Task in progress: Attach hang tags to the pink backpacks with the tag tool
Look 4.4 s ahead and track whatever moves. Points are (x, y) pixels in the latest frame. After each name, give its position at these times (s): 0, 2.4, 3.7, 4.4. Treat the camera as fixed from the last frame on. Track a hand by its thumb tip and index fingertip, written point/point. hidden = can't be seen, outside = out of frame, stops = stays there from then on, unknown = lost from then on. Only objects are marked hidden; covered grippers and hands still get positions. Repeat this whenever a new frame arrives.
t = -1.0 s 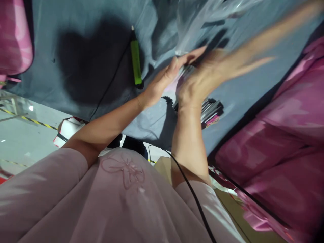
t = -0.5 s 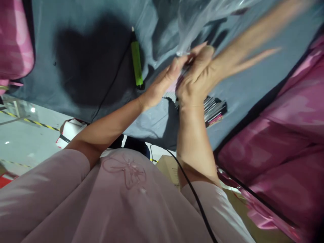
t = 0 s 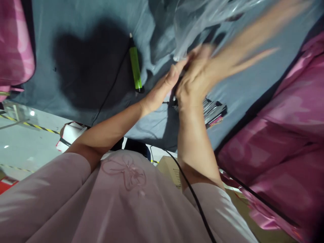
stack of pink-edged tags: (176, 88) (184, 97) (240, 104) (195, 69)
stack of black tags: (215, 113) (215, 113) (262, 113) (246, 77)
left hand: (161, 68)/(195, 47) (159, 64)/(195, 44) (275, 103)/(241, 83) (208, 75)/(196, 54)

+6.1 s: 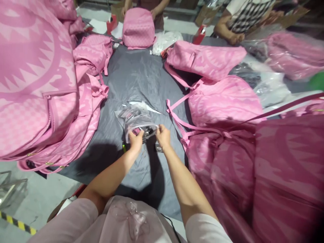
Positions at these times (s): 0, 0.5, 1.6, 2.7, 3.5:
clear plastic bag of tags: (138, 122) (137, 120) (136, 124) (138, 126) (151, 164)
rubber bands: hidden hidden (184, 186) (153, 182) hidden
right hand: (156, 128)/(153, 127) (157, 131)/(155, 128) (186, 188)/(186, 184) (154, 178)/(154, 184) outside/(184, 231)

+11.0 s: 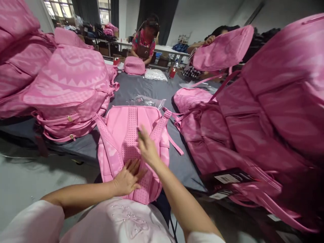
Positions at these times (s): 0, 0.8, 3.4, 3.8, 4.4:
green pen-shaped tool: (140, 135) (160, 155) (161, 209) (168, 201) (150, 203)
pink backpack: (133, 148) (138, 144) (140, 151) stops
left hand: (139, 187)/(144, 169) (159, 142)/(154, 137) (81, 221)/(84, 214) (69, 225)/(72, 219) (88, 216)/(94, 205)
right hand: (142, 139)/(141, 124) (161, 155)/(161, 145) (160, 209)/(156, 202) (164, 202)/(160, 196) (150, 208)/(144, 203)

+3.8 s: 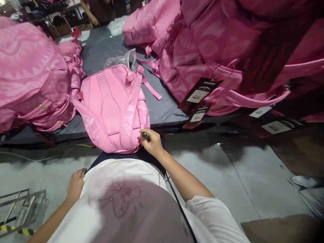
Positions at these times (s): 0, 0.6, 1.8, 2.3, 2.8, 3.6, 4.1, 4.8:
green pen-shaped tool: (145, 136) (133, 143) (207, 155) (206, 144) (205, 134) (166, 122) (140, 114) (139, 107)
pink backpack: (114, 108) (114, 108) (114, 108) (114, 108) (116, 114) (119, 111) (109, 122) (105, 108)
left hand: (88, 178)/(90, 175) (98, 169)/(102, 163) (152, 131)/(153, 127) (123, 119)/(127, 115) (131, 100)/(130, 95) (133, 97)/(135, 97) (119, 97)/(115, 96) (116, 101)/(119, 108)
right hand: (143, 137)/(138, 134) (134, 146)/(129, 144) (206, 139)/(204, 151) unknown

